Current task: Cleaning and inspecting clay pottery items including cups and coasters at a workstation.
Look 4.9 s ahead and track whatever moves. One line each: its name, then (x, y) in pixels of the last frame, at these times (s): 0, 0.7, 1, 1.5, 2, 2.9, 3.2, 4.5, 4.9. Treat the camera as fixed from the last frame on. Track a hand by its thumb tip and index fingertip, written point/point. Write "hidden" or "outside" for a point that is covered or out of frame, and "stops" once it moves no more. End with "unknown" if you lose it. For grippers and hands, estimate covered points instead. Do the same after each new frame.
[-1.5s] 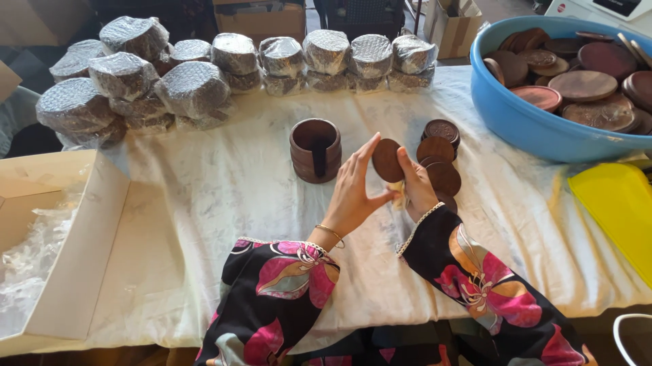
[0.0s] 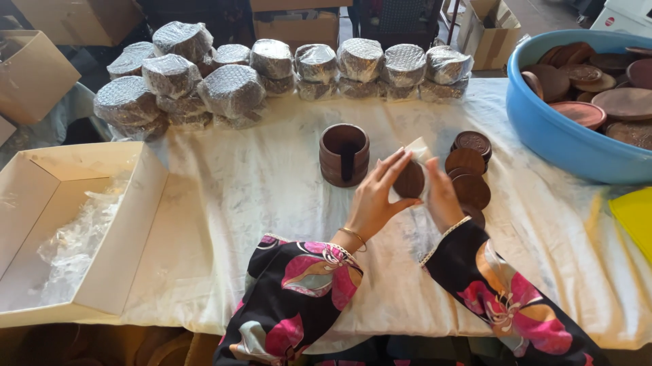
round brown coaster: (409, 179) (422, 175) (411, 178) (412, 176) (343, 142) hidden hidden hidden hidden
round brown coaster: (472, 217) (472, 217) (472, 217) (472, 217) (472, 217) (472, 217) (457, 228) (435, 211) (424, 193)
small white wiping cloth: (419, 153) (420, 194) (419, 209) (425, 204) (423, 184) (463, 183) (436, 201) (426, 177) (417, 171)
left hand: (421, 202)/(406, 150) (424, 199)/(409, 148) (421, 200)/(413, 159) (422, 200)/(408, 151) (359, 150)/(317, 122) (389, 161)/(366, 126) (390, 162)/(373, 132) (428, 228)/(413, 190) (421, 209)/(401, 174)
right hand: (433, 162)/(410, 167) (431, 162)/(418, 178) (429, 165)/(407, 168) (427, 165)/(414, 174) (438, 159)/(420, 175) (441, 207)/(476, 177) (427, 224)/(442, 185) (430, 171)/(433, 166) (403, 188)/(409, 162)

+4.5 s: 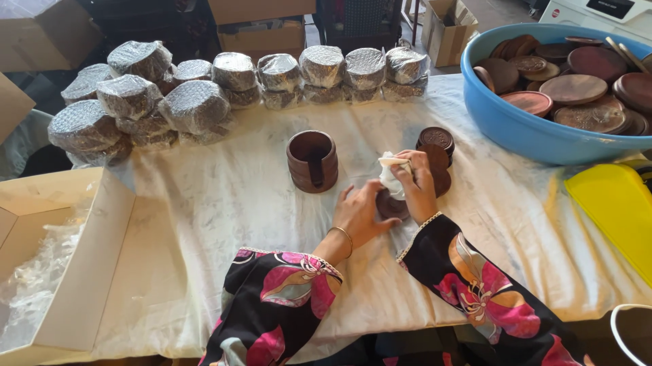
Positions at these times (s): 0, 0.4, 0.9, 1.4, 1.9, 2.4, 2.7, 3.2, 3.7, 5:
round brown coaster: (391, 204) (376, 188) (377, 184) (379, 181) (381, 175) (380, 176) (375, 176) (358, 161) (375, 177) (367, 176)
small white wiping cloth: (392, 173) (383, 167) (402, 179) (403, 183) (404, 186) (377, 204) (387, 204) (382, 195) (401, 178) (393, 192)
left hand: (399, 222)/(382, 186) (389, 204)/(366, 172) (392, 205)/(381, 163) (387, 204)/(374, 160) (374, 185)/(366, 166) (371, 195)/(374, 168) (374, 188)/(367, 149) (357, 173)/(353, 158) (385, 194)/(374, 158) (388, 200)/(360, 148)
right hand: (395, 167)/(398, 162) (370, 185)/(375, 159) (378, 176)/(382, 177) (373, 188)/(368, 179) (381, 178)/(379, 177) (385, 171)/(370, 171) (386, 173)/(380, 171) (394, 163)/(371, 178) (391, 165)/(384, 162) (386, 170)/(382, 170)

